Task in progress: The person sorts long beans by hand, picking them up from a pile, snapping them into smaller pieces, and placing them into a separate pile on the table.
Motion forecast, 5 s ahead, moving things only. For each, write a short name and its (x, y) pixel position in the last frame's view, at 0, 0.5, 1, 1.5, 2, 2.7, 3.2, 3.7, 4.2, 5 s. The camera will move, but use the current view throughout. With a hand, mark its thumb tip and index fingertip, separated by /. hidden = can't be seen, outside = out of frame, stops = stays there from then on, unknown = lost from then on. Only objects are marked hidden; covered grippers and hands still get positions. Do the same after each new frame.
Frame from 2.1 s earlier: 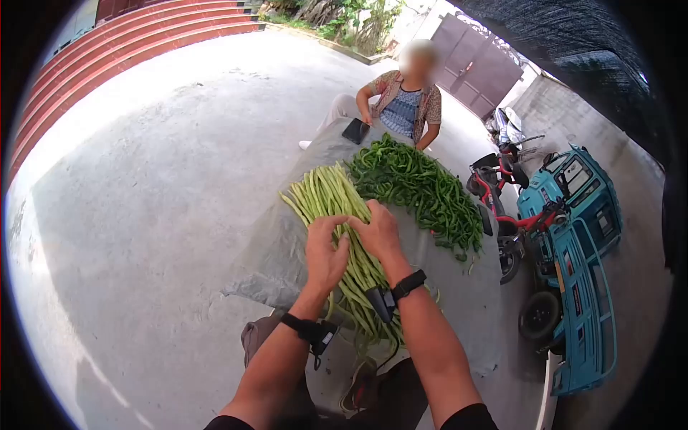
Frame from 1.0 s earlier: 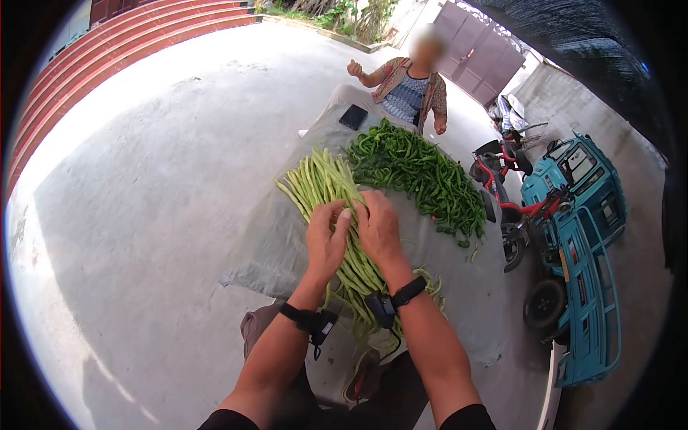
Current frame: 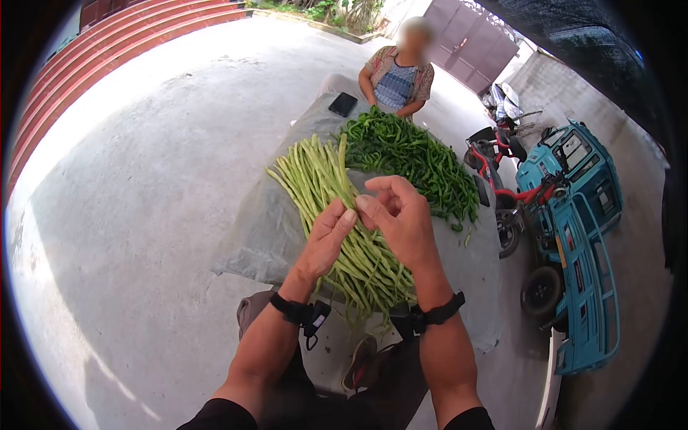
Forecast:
thin pair of long beans: (354, 211) (385, 227) (509, 229) (580, 295) (544, 338) (484, 286) (472, 284) stops
left hand: (353, 210)/(367, 207) (385, 236)/(390, 227) (397, 240)/(401, 236) (399, 243)/(403, 239) (386, 231)/(385, 232) (385, 223)/(383, 224) (381, 221)/(379, 222) (381, 224)/(380, 226) (357, 208)/(360, 212) (299, 196)/(307, 196)
right hand: (361, 203)/(371, 192) (403, 197)/(399, 201) (580, 219)/(570, 210) (615, 284)/(610, 278) (562, 317)/(560, 319) (490, 261)/(492, 266) (477, 267)/(481, 266) (477, 273)/(481, 272) (432, 221)/(432, 221) (331, 174)/(346, 174)

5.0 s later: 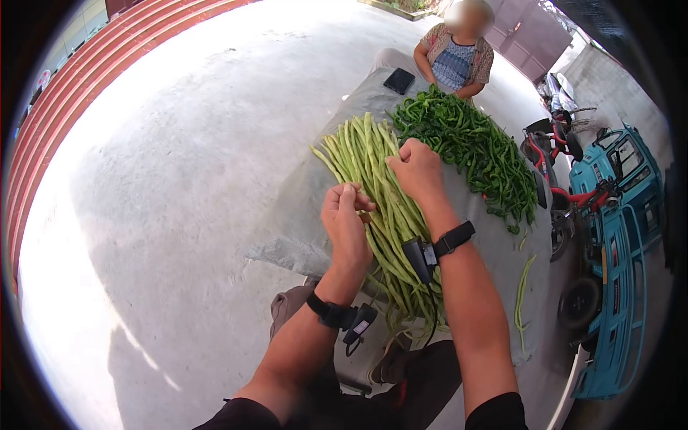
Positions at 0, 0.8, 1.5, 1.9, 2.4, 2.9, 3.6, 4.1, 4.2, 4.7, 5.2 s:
thick pale pair of long beans: (398, 185) (439, 202) (511, 251) (504, 264) (493, 258) (482, 257) (488, 259) (488, 259) (488, 258) (491, 253) (495, 245)
left hand: (348, 186)/(356, 186) (400, 179)/(409, 169) (478, 155)/(490, 169) (474, 176)/(484, 189) (455, 171)/(467, 182) unknown
right hand: (386, 160)/(403, 162) (452, 175)/(453, 175) (512, 274)/(504, 262) (506, 286)/(499, 277) (497, 278)/(489, 270) (494, 279)/(487, 272) (491, 283)/(486, 271) (493, 282)/(486, 272) (493, 281)/(488, 271) (498, 276)/(499, 266) (505, 269)/(509, 263)

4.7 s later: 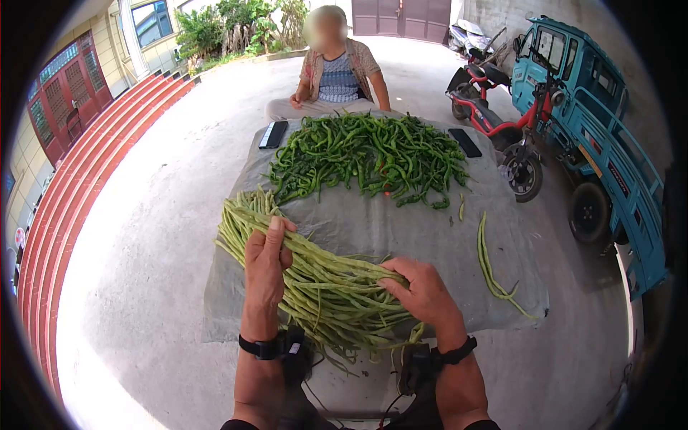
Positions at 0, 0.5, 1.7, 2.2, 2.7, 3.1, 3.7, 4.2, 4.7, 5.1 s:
thick pale pair of long beans: (349, 266) (352, 255) (347, 259) (342, 259) (338, 261) (337, 255) (341, 257) (345, 260) (375, 274) (404, 282)
left hand: (276, 220)/(293, 232) (280, 227)/(285, 222) (284, 226)/(288, 223) (280, 224)/(285, 223) (273, 221)/(280, 219) (273, 228)/(284, 223) (255, 223)/(264, 216) (256, 222)/(265, 216) (301, 235)/(308, 229) (339, 248)/(345, 242)
right hand: (385, 281)/(384, 269) (390, 269)/(394, 260) (389, 281)/(391, 271) (391, 268)/(383, 272) (392, 277)/(387, 275) (416, 275)/(408, 265) (431, 284)/(427, 274) (461, 282)/(456, 269) (475, 299)/(473, 291) (498, 308)/(497, 300)

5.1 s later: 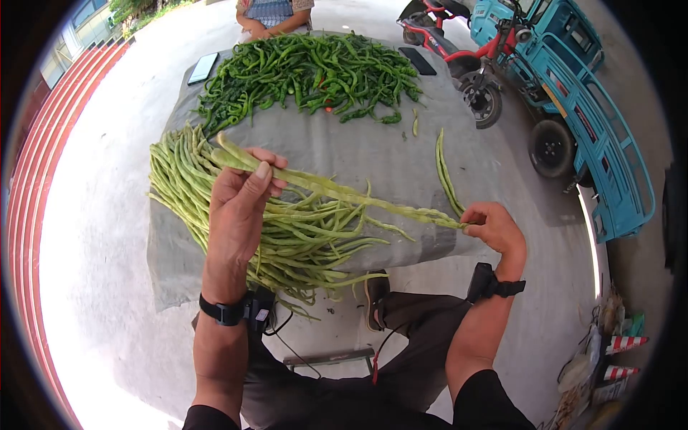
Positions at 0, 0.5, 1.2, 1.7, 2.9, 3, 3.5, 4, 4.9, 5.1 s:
thin pair of long beans: (448, 190) (448, 190) (448, 190) (448, 190) (448, 190) (448, 190) (444, 184) (446, 162) (447, 170) (447, 170)
thick pale pair of long beans: (349, 197) (332, 202) (475, 184) (494, 177) (457, 169) (456, 178) stops
left hand: (264, 165)/(273, 158) (292, 182)/(299, 169) (289, 174)/(294, 140) (274, 166)/(277, 141) (251, 157)/(258, 146) (251, 158)/(258, 147) (245, 157)/(253, 149) (236, 157)/(243, 148) (164, 161)/(167, 153) (141, 174)/(141, 165)
right hand: (467, 233)/(465, 223) (358, 202)/(353, 174) (474, 139)/(473, 135) (481, 116)/(487, 119) (458, 140)/(466, 141) (455, 142)/(465, 139) (434, 167)/(447, 169) (437, 131)/(449, 132) (444, 146)/(452, 136) (435, 133)/(441, 128)

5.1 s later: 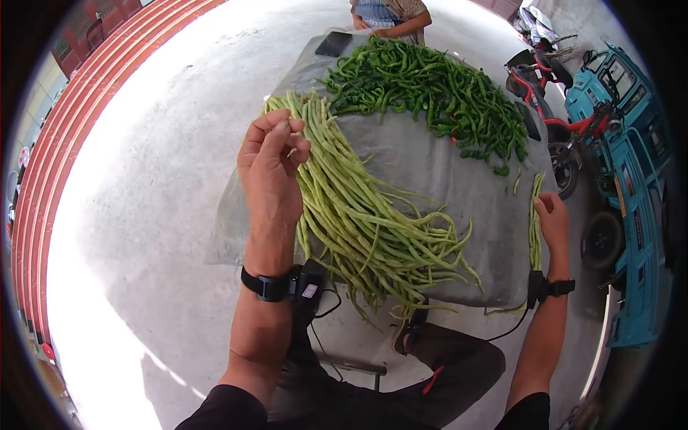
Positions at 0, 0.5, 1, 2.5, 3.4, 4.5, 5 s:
small bunch of green long beans: hidden hidden hidden (358, 177) (404, 189) (427, 212) (384, 216)
left hand: (284, 124)/(285, 114) (268, 130)/(269, 122) (270, 133)/(270, 128) (318, 134)/(332, 151) (411, 177)/(427, 162) (443, 193)/(448, 161) (340, 139)/(352, 114)
right hand: (536, 201)/(540, 198) (421, 207)/(422, 193) (358, 194)/(369, 167) (355, 177)/(367, 168) (449, 204)/(449, 191) (464, 190)/(463, 191) (389, 243)/(389, 215)

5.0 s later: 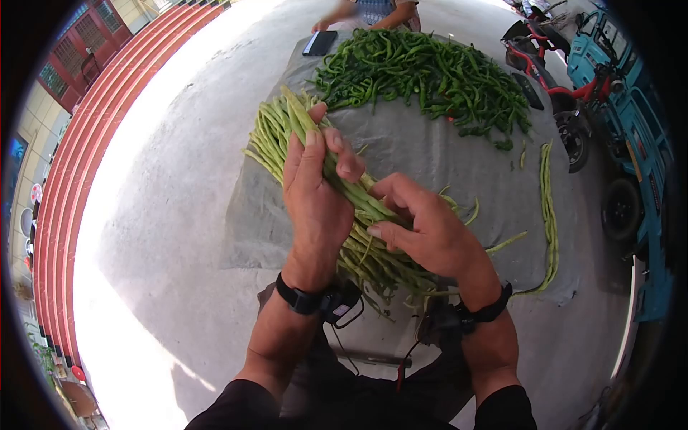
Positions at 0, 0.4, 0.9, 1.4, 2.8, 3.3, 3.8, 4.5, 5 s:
small bunch of green long beans: (365, 202) (382, 190) (408, 181) (464, 187) (548, 205) (544, 201) (548, 213) (549, 217) (549, 218)
left hand: (310, 133)/(322, 108) (300, 129)/(321, 116) (346, 134)/(359, 132) (368, 138)/(407, 150) (382, 151)/(412, 154) (338, 139)/(362, 138) (300, 138)/(319, 129) (311, 134)/(326, 126) (252, 136)/(262, 126)
right hand: (374, 228)/(374, 200) (407, 199)/(404, 196) (450, 199)/(439, 198) (501, 201)/(482, 203) (550, 197)/(554, 194) (539, 217)/(547, 209) (571, 214)/(572, 217) (571, 257)/(570, 250) (564, 271)/(564, 264)

